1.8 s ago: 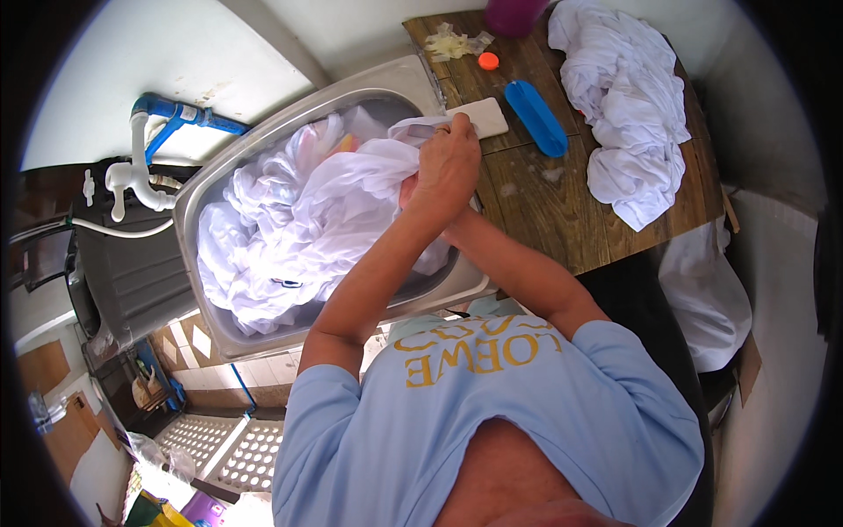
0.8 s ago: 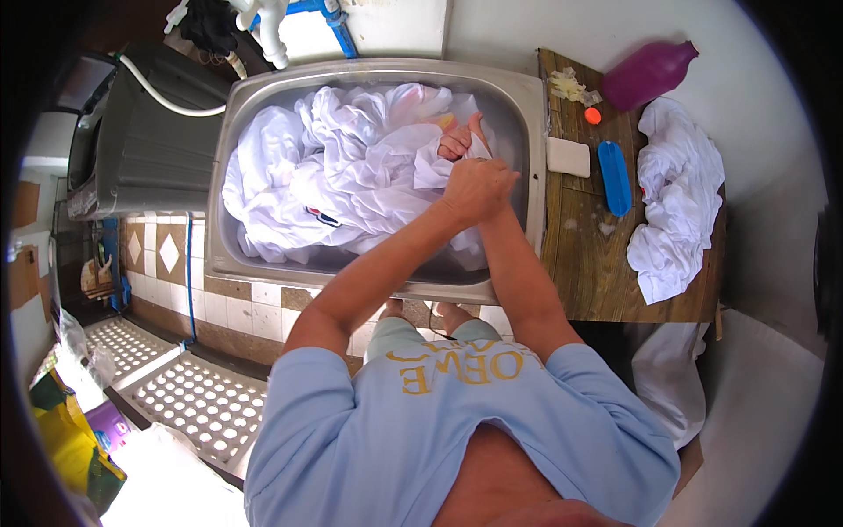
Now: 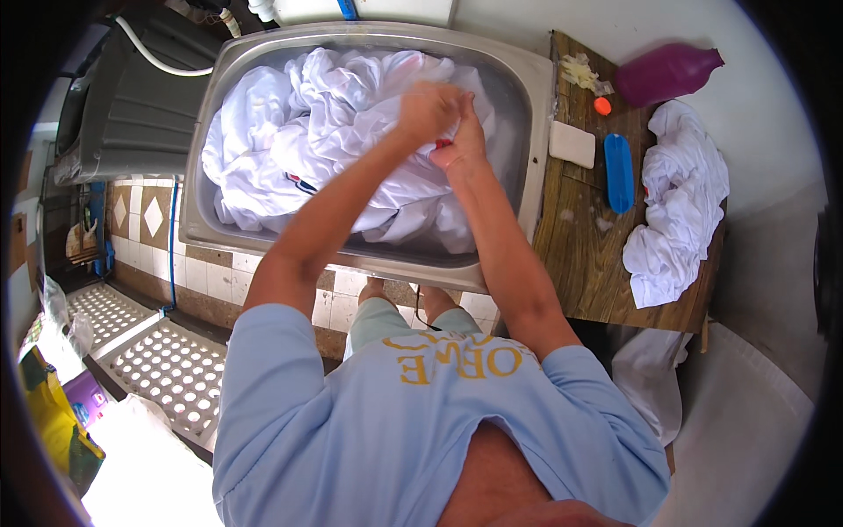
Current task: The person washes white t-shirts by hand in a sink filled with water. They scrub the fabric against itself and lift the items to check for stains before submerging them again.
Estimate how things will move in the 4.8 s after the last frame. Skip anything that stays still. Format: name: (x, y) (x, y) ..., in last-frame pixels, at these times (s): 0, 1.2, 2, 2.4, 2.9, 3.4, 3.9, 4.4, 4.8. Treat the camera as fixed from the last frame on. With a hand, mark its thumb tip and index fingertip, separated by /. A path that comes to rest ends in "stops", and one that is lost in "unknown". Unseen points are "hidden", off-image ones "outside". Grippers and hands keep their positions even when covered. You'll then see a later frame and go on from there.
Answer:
white t-shirt with red neck label: (389, 171) (403, 163) (394, 174) (398, 171) (385, 163) (403, 171) (404, 157) (394, 171) (397, 170)
left hand: (458, 99)/(453, 103) (444, 68)/(441, 81) (467, 92)/(461, 97) (473, 91)/(467, 98) (484, 98)/(470, 107) (439, 94)/(430, 97) (436, 72)/(427, 89) (473, 80)/(465, 82) (479, 77)/(467, 84)
right hand: (469, 90)/(439, 89) (486, 81)/(450, 87) (473, 91)/(444, 97) (478, 86)/(454, 91) (489, 87)/(461, 97) (466, 103)/(475, 104) (490, 90)/(483, 90) (473, 80)/(457, 78) (479, 83)/(461, 84)

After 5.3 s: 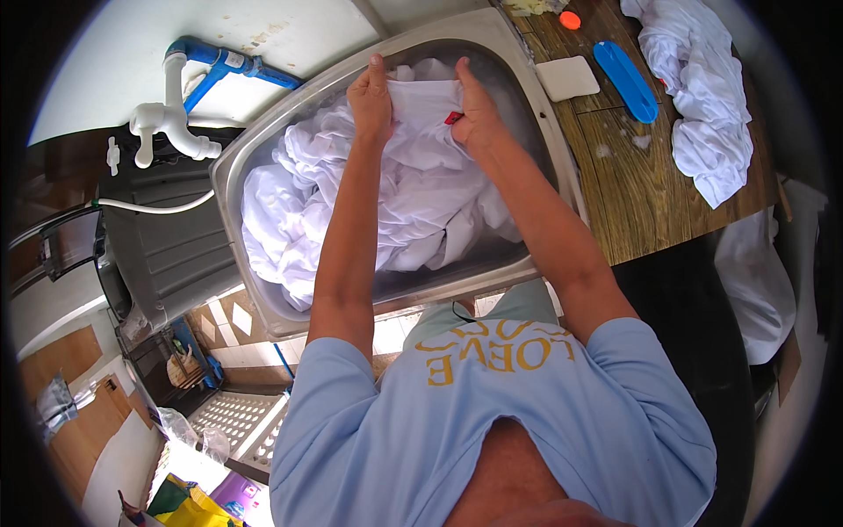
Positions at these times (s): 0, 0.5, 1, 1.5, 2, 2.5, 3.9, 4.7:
white t-shirt with red neck label: (421, 182) (425, 193) (427, 187) (400, 189) (420, 179) (426, 182) (427, 178) (437, 145)
left hand: (377, 57)/(396, 84) (435, 67)/(439, 71) (429, 68)/(434, 82) (439, 69)/(436, 78) (395, 73)/(391, 96) (417, 95)/(404, 94) (416, 93)/(430, 82) (541, 110)/(555, 91)
right hand: (462, 56)/(440, 72) (443, 64)/(424, 74) (456, 60)/(436, 76) (459, 66)/(438, 86) (456, 51)/(435, 70) (444, 87)/(455, 75) (449, 60)/(449, 56) (532, 95)/(525, 75)

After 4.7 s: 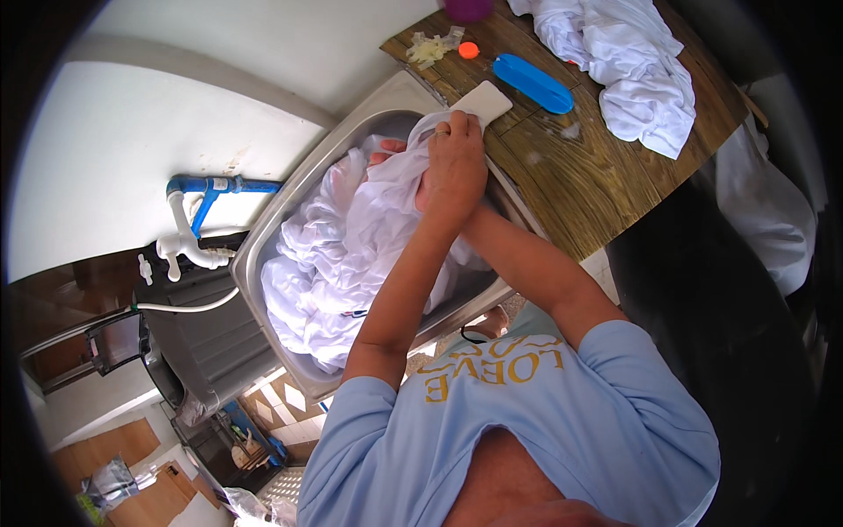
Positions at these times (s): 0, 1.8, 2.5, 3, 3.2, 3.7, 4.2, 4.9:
white t-shirt with red neck label: (393, 211) (405, 251) (405, 253) (398, 255) (402, 260) (401, 259) (382, 254) (399, 253)
left hand: (467, 146)/(473, 124) (400, 157)/(399, 163) (396, 163)/(398, 167) (365, 157)/(371, 167) (374, 154)/(376, 158) (377, 156)/(379, 162) (402, 158)/(403, 159) (369, 153)/(369, 163)
right hand: (455, 136)/(444, 120) (395, 142)/(381, 158) (397, 142)/(386, 160) (390, 137)/(384, 157) (389, 146)/(376, 162) (389, 146)/(379, 163) (401, 140)/(391, 160) (396, 137)/(384, 161)

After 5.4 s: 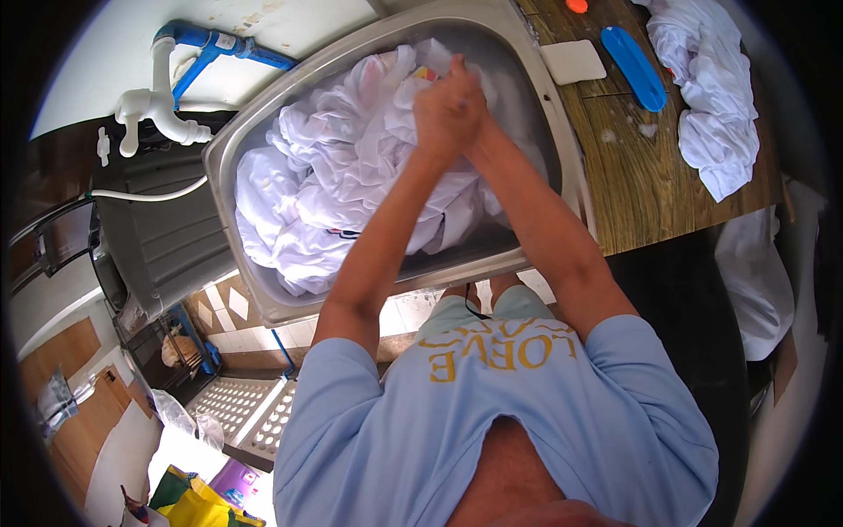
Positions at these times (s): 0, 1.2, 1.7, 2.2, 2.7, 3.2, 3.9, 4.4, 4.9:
white t-shirt with red neck label: (399, 174) (415, 168) (413, 171) (404, 185) (400, 176) (405, 175) (413, 180) (422, 175) (423, 159)
left hand: (462, 75)/(458, 87) (380, 60)/(389, 72) (372, 79)/(385, 88) (405, 82)/(405, 84) (434, 89)/(430, 93) (418, 82)/(419, 81) (427, 87)/(424, 92) (366, 68)/(386, 83) (379, 72)/(382, 69)
right hand: (461, 58)/(438, 75) (429, 46)/(436, 57) (429, 41)/(416, 56) (423, 61)/(416, 88) (432, 57)/(420, 84) (433, 63)/(422, 85) (428, 60)/(416, 87) (431, 48)/(419, 75) (434, 52)/(432, 41)

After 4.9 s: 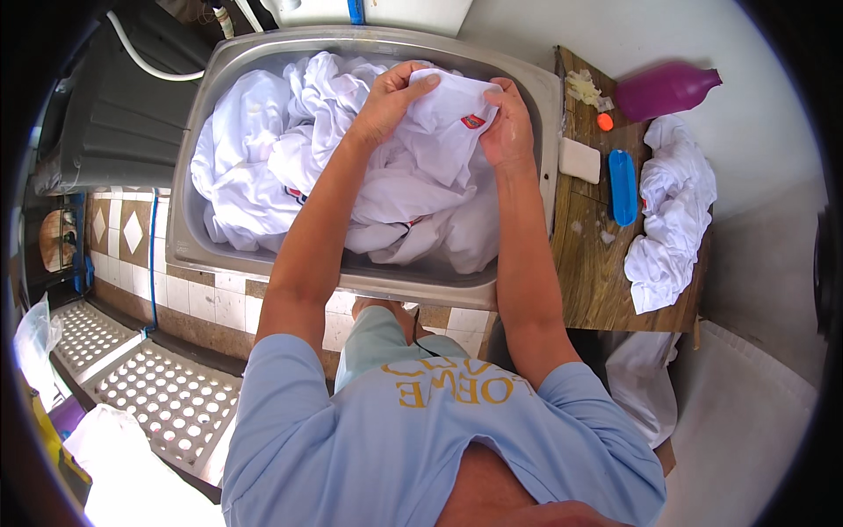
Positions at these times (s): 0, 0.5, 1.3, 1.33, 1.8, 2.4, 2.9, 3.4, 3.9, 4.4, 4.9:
white t-shirt with red neck label: (419, 171) (415, 177) (394, 169) (393, 167) (389, 173) (393, 186) (408, 179) (399, 174) (411, 177) (403, 183) (424, 172)
left hand: (438, 78)/(439, 78) (447, 89)/(444, 88) (497, 112)/(483, 117) (498, 112)/(484, 117) (487, 88)/(469, 100) (482, 101)/(473, 105) (481, 77)/(468, 97) (505, 116)/(491, 121) (450, 60)/(441, 86) (446, 108)/(434, 100) (452, 67)/(460, 77)
right hand: (490, 93)/(494, 84) (481, 99)/(484, 96) (486, 104)/(472, 102) (487, 105)/(472, 102) (502, 108)/(480, 111) (492, 109)/(473, 103) (514, 111)/(491, 118) (505, 110)/(489, 121) (529, 96)/(510, 103) (478, 119)/(482, 120) (526, 104)/(526, 101)

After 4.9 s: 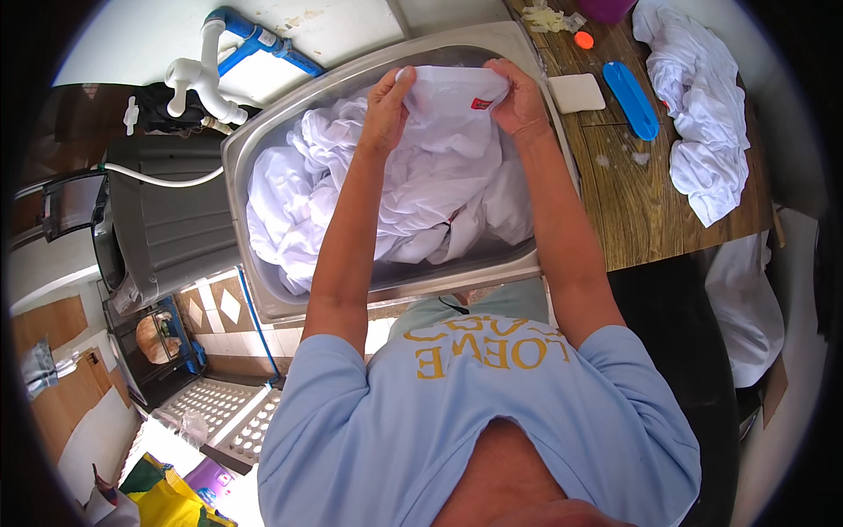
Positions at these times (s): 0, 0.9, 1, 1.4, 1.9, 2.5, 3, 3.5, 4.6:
left hand: (409, 71)/(422, 75) (429, 95)/(427, 88) (446, 107)/(445, 96) (497, 152)/(508, 127) (419, 92)/(413, 95) (405, 72)/(410, 75) (465, 66)/(462, 69) (480, 88)/(479, 89) (420, 84)/(409, 100)
right hand: (495, 65)/(493, 63) (469, 69)/(469, 84) (483, 56)/(475, 74) (482, 59)/(475, 80) (469, 69)/(483, 87) (475, 58)/(464, 62) (469, 65)/(451, 67) (485, 69)/(468, 85) (472, 84)/(476, 87)

